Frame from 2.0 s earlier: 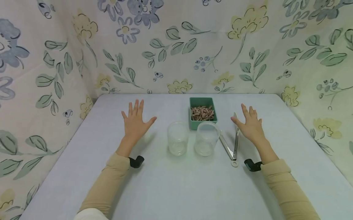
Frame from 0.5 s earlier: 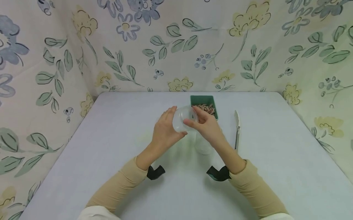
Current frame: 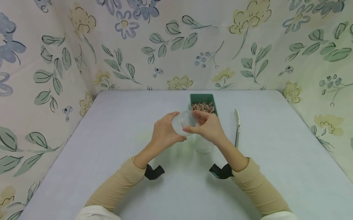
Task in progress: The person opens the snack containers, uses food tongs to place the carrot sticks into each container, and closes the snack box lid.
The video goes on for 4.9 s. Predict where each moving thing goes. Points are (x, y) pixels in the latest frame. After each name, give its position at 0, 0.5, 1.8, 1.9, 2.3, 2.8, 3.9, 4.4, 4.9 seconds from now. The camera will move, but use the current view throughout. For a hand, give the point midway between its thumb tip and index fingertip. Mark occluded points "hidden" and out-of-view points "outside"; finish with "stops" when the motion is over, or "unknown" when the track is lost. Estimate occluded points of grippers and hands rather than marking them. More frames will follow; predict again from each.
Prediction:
clear plastic jar: (179, 125) (179, 130) (177, 139) (175, 141) (176, 127) (175, 129) (173, 133) stops
clear round lid: (189, 122) (190, 126) (186, 134) (185, 138) (198, 120) (185, 147) (173, 164) (176, 165) (176, 165)
clear plastic jar: (204, 144) (204, 144) (204, 144) (204, 144) (204, 144) (204, 144) (204, 144) (204, 144) (207, 136)
left hand: (182, 126) (184, 132) (181, 146) (179, 148) (177, 125) (172, 126) (171, 132) stops
right hand: (189, 120) (188, 126) (184, 135) (185, 136) (195, 119) (179, 149) (171, 166) (182, 146) (205, 126)

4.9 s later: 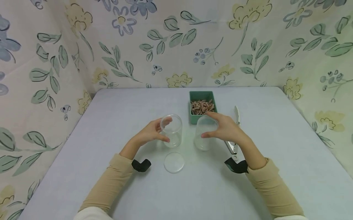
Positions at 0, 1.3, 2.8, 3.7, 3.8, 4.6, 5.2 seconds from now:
clear plastic jar: (205, 134) (193, 158) (190, 140) (191, 136) (192, 136) (201, 139) (203, 131)
clear round lid: (207, 124) (204, 145) (200, 130) (205, 127) (205, 127) (227, 144) (201, 166)
left hand: (170, 130) (192, 156) (187, 141) (191, 137) (192, 139) (200, 140) (201, 134)
right hand: (204, 124) (202, 147) (195, 129) (201, 122) (201, 124) (222, 143) (200, 170)

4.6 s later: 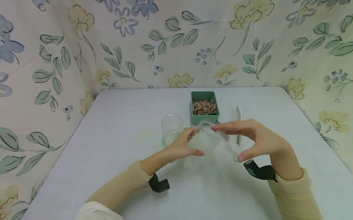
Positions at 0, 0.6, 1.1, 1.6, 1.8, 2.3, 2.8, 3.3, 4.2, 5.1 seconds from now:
clear plastic jar: (203, 140) (205, 132) stops
clear round lid: (228, 145) (202, 167) stops
metal tongs with white tips: (239, 137) (239, 137) (239, 137) (239, 137) (239, 137) (231, 139) (235, 135) (247, 113) (230, 93) (228, 93)
left hand: (202, 140) (203, 134) (202, 134) (191, 147) (183, 147) (163, 130) (172, 131) (170, 127) (169, 124) (168, 127)
right hand: (224, 144) (202, 171) (198, 165) (238, 121) (245, 122) (234, 128) (234, 130) (246, 106) (223, 98) (218, 100)

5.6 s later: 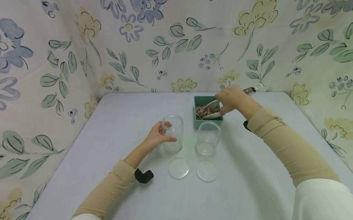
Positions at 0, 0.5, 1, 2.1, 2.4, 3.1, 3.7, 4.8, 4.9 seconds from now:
clear plastic jar: (173, 133) (172, 131) (173, 128) (183, 109) (188, 108) (193, 110) (193, 110) (179, 115) (179, 116)
metal tongs with white tips: (231, 102) (232, 104) (233, 104) (245, 94) (244, 92) (231, 92) (220, 95) (234, 96) (231, 97)
bunch of brownish carrot sticks: hidden (203, 112) (202, 111) (205, 96) (202, 97) (193, 111) (186, 118) (180, 124) (181, 125)
left hand: (172, 132) (172, 128) (173, 125) (180, 108) (186, 107) (190, 109) (192, 110) (177, 112) (177, 113)
right hand: (221, 107) (222, 109) (221, 108) (235, 97) (232, 96) (220, 99) (208, 103) (227, 104) (225, 105)

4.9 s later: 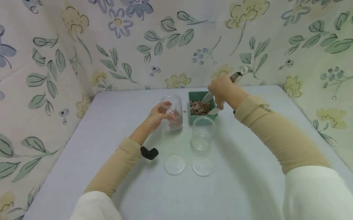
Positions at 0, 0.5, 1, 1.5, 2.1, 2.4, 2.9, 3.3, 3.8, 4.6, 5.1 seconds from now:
clear plastic jar: (173, 112) (175, 116) (176, 117) (177, 117) (176, 117) (175, 115) (176, 113) (178, 110) (181, 107) stops
metal tongs with white tips: (224, 92) (220, 94) (218, 94) (218, 96) (219, 100) (222, 98) (227, 93) (232, 89) (234, 91) (223, 98) (222, 97)
bunch of brownish carrot sticks: (175, 122) (175, 126) (175, 127) (176, 126) (176, 126) (174, 125) (174, 123) (175, 120) (177, 117) stops
bunch of brownish carrot sticks: hidden hidden hidden (197, 107) (196, 106) (196, 104) (196, 101) (197, 93) (202, 86) (187, 88) (185, 100)
left hand: (171, 110) (174, 113) (175, 115) (177, 115) (176, 114) (174, 113) (174, 110) (176, 107) (181, 105) (182, 102) (183, 108)
right hand: (219, 100) (213, 101) (213, 102) (214, 103) (215, 106) (216, 105) (219, 98) (223, 94) (228, 94) (213, 99) (211, 100)

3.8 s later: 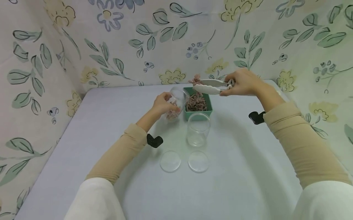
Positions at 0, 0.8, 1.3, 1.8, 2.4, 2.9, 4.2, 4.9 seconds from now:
clear plastic jar: (176, 104) (176, 102) (178, 104) (177, 106) (169, 115) (166, 120) stops
metal tongs with white tips: (229, 87) (218, 93) (217, 93) (202, 92) (213, 77) (232, 83) (228, 90) (221, 92)
bunch of brownish carrot sticks: (172, 114) (172, 112) (173, 114) (172, 120) (171, 126) (168, 129) stops
bunch of brownish carrot sticks: (196, 81) (181, 84) (179, 96) (172, 106) (171, 120) (168, 123) stops
left hand: (175, 101) (176, 99) (177, 104) (176, 107) (168, 111) (166, 118) (189, 135) (196, 130)
right hand: (223, 90) (208, 95) (206, 97) (193, 99) (201, 82) (220, 85) (218, 92) (210, 93)

